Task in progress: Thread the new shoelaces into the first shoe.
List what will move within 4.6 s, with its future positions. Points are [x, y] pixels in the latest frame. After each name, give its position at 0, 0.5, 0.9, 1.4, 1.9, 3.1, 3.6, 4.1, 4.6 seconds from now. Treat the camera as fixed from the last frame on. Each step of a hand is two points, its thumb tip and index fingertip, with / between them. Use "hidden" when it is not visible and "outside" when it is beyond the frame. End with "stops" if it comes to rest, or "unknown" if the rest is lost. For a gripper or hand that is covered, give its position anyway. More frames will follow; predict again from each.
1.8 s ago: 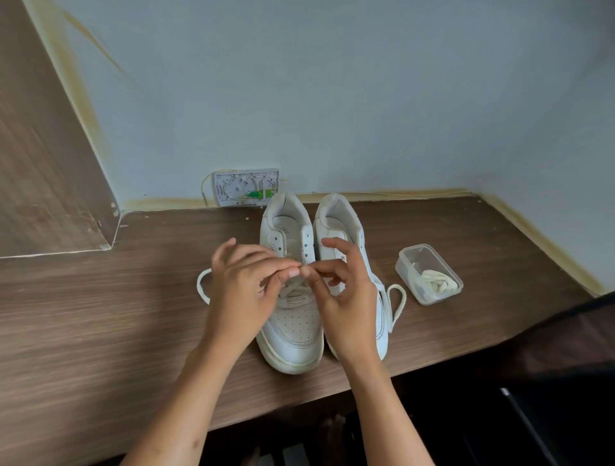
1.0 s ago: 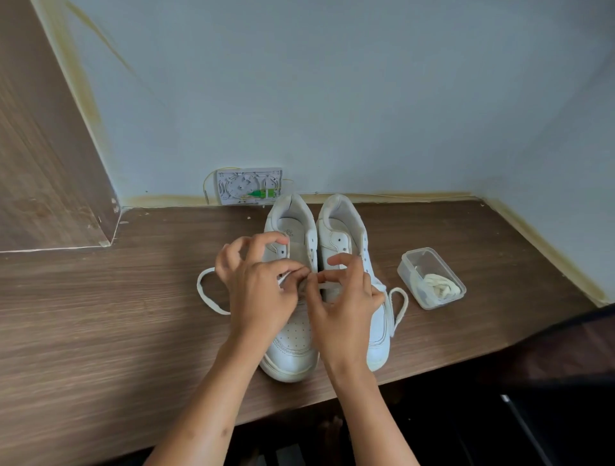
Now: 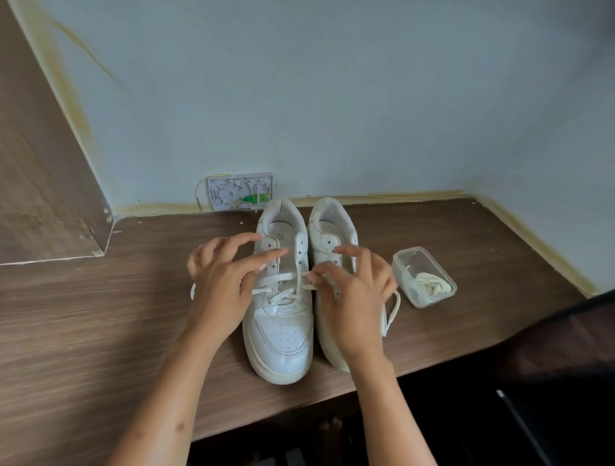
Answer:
white shoelace: [288, 286] [289, 286] [334, 285] [324, 285] [345, 287] [355, 267] [335, 288] [375, 301] [375, 302]
left hand: [247, 270]/[282, 247] [253, 269]/[282, 249] [248, 267]/[280, 248] [249, 269]/[282, 252] [259, 264]/[283, 250] [299, 272]/[313, 276] [290, 276]/[302, 269] [250, 265]/[281, 239] [256, 282]/[276, 260]
right hand: [312, 274]/[312, 274] [313, 275]/[314, 269] [417, 262]/[419, 262] [372, 258]/[373, 253] [391, 330]/[382, 314] [403, 260]/[410, 256] [364, 270]/[385, 253] [295, 278]/[288, 270] [289, 279]/[282, 272]

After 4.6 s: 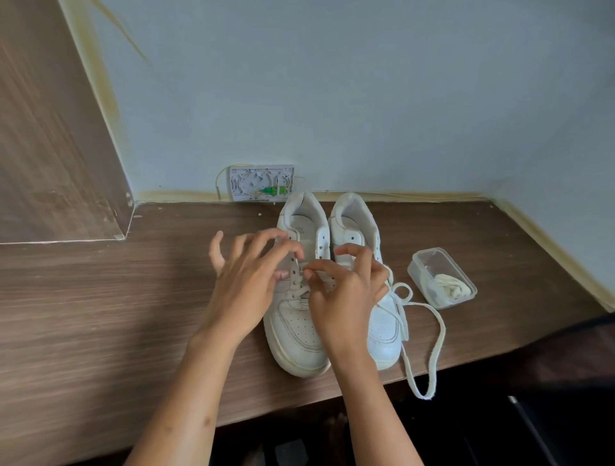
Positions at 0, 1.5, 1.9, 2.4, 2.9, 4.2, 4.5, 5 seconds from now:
white shoelace: [399, 301] [325, 277] [324, 272] [311, 271] [292, 273] [333, 267] [332, 267] [300, 279]
left hand: [277, 274]/[300, 253] [264, 245]/[260, 251] [293, 267]/[284, 259] [254, 245]/[241, 234] [206, 236]/[200, 239] [269, 269]/[307, 238] [284, 263]/[305, 246] [282, 265]/[296, 251]
right hand: [311, 272]/[305, 266] [304, 305]/[398, 252] [304, 304]/[396, 253] [304, 305]/[394, 253] [304, 305]/[390, 255] [409, 337]/[408, 338] [413, 299]/[404, 291] [309, 261]/[323, 229]

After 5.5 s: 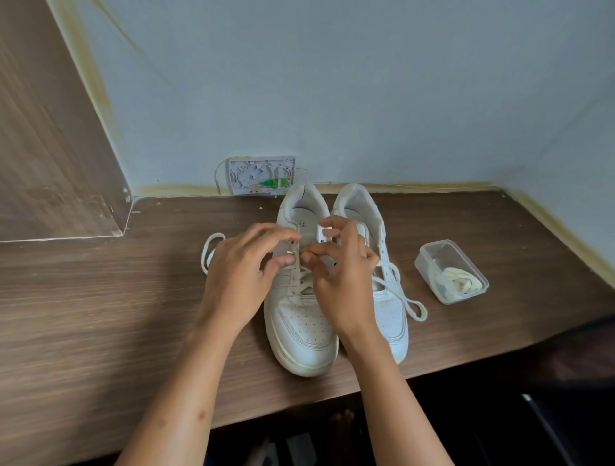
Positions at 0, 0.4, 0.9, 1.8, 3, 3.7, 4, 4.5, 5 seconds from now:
white shoelace: [299, 276] [303, 259] [307, 262] [247, 255] [246, 270] [253, 272] [258, 276] [296, 273] [305, 281]
left hand: [294, 257]/[297, 242] [208, 229]/[214, 221] [271, 236]/[267, 238] [206, 227]/[189, 221] [249, 289]/[262, 291] [239, 276]/[243, 283] [272, 237]/[264, 231] [304, 243]/[304, 237] [309, 247]/[313, 221]
right hand: [310, 256]/[321, 226] [299, 309]/[395, 259] [306, 308]/[405, 260] [306, 308]/[397, 260] [304, 307]/[394, 261] [304, 306]/[393, 261] [305, 299]/[346, 260] [308, 249]/[319, 256] [322, 256]/[316, 269]

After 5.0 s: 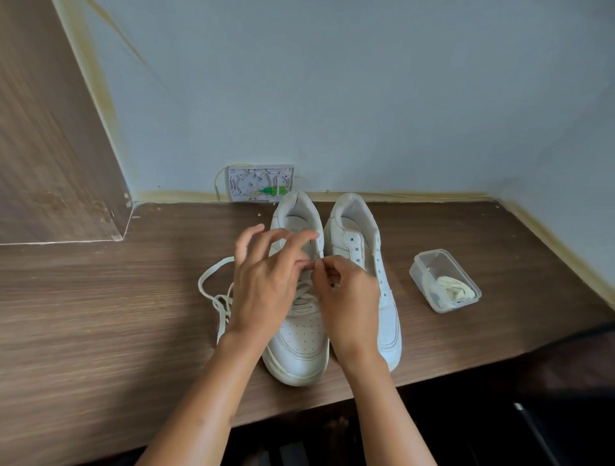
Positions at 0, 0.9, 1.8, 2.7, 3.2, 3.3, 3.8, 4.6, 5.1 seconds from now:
white shoelace: [302, 288] [295, 271] [297, 279] [295, 278] [296, 280] [295, 281] [296, 281] [314, 271] [320, 280]
left hand: [305, 255]/[310, 230] [288, 247]/[287, 245] [290, 271]/[282, 270] [287, 266]/[282, 267] [286, 262]/[282, 263] [282, 261]/[278, 262] [284, 265]/[284, 278] [261, 227]/[256, 223] [285, 246]/[292, 233]
right hand: [319, 264]/[313, 276] [406, 254]/[403, 256] [319, 264]/[324, 259] [336, 260]/[332, 261] [320, 263]/[322, 258] [335, 269]/[330, 266] [330, 258]/[334, 256] [328, 274]/[321, 286] [362, 267]/[356, 283]

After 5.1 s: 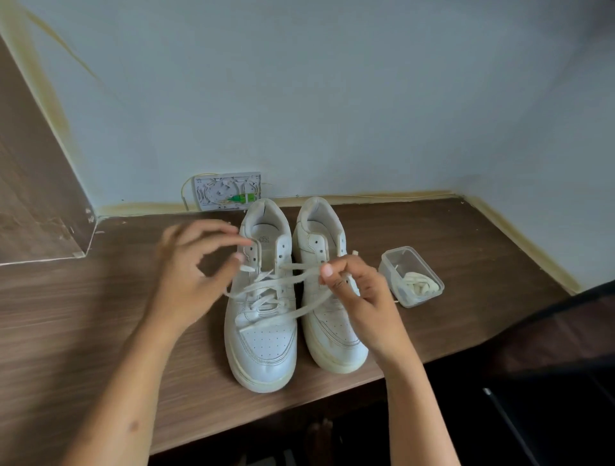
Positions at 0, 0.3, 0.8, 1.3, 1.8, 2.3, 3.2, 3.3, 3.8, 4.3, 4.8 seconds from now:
white shoelace: [281, 282] [284, 280] [254, 278] [259, 281] [266, 287] [263, 292] [263, 281] [271, 277] [263, 281] [271, 276] [302, 275]
left hand: [245, 252]/[253, 239] [278, 265]/[279, 257] [193, 242]/[190, 249] [206, 246]/[220, 236] [278, 258]/[280, 248] [266, 254]/[263, 254] [262, 246]/[269, 240] [251, 242]/[261, 235] [245, 249]/[262, 237] stops
right hand: [319, 267]/[315, 283] [299, 272]/[293, 285] [312, 275]/[308, 278] [291, 285]/[290, 289] [290, 262]/[290, 250] [271, 262]/[304, 237] [306, 261]/[302, 258] [337, 257]/[334, 252] [290, 266]/[291, 265] [323, 256]/[331, 245] [381, 256]/[381, 255]

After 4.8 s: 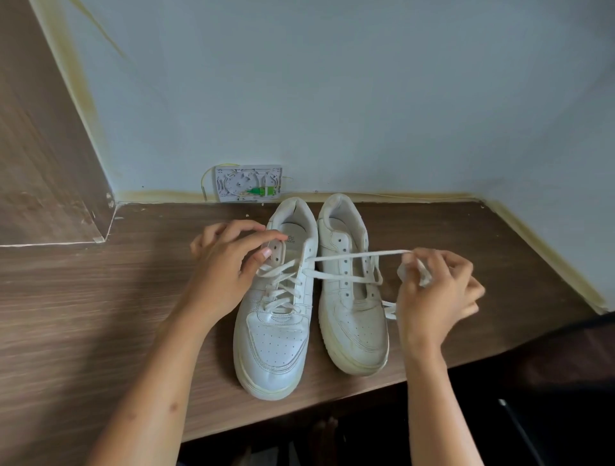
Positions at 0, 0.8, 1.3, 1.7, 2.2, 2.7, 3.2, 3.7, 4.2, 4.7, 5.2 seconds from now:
white shoelace: [322, 273] [321, 272] [317, 274] [339, 277] [359, 283] [340, 282] [329, 285] [317, 283] [295, 297] [292, 290] [286, 288]
left hand: [265, 247]/[285, 233] [269, 250]/[287, 235] [270, 243]/[281, 231] [328, 275]/[321, 282] [354, 299]/[357, 294] [341, 295]/[342, 303] [296, 258]/[291, 274] [297, 262]/[312, 242] [297, 267]/[297, 231] [271, 267]/[288, 239] [272, 271]/[277, 243]
right hand: [406, 258]/[406, 257] [377, 256]/[375, 254] [323, 301]/[328, 290] [337, 302]/[324, 280] [355, 275]/[368, 217] [361, 259]/[375, 223] [389, 255]/[410, 244] [326, 274]/[324, 265] [304, 272]/[298, 260] [306, 266]/[302, 260] [301, 265]/[285, 257]

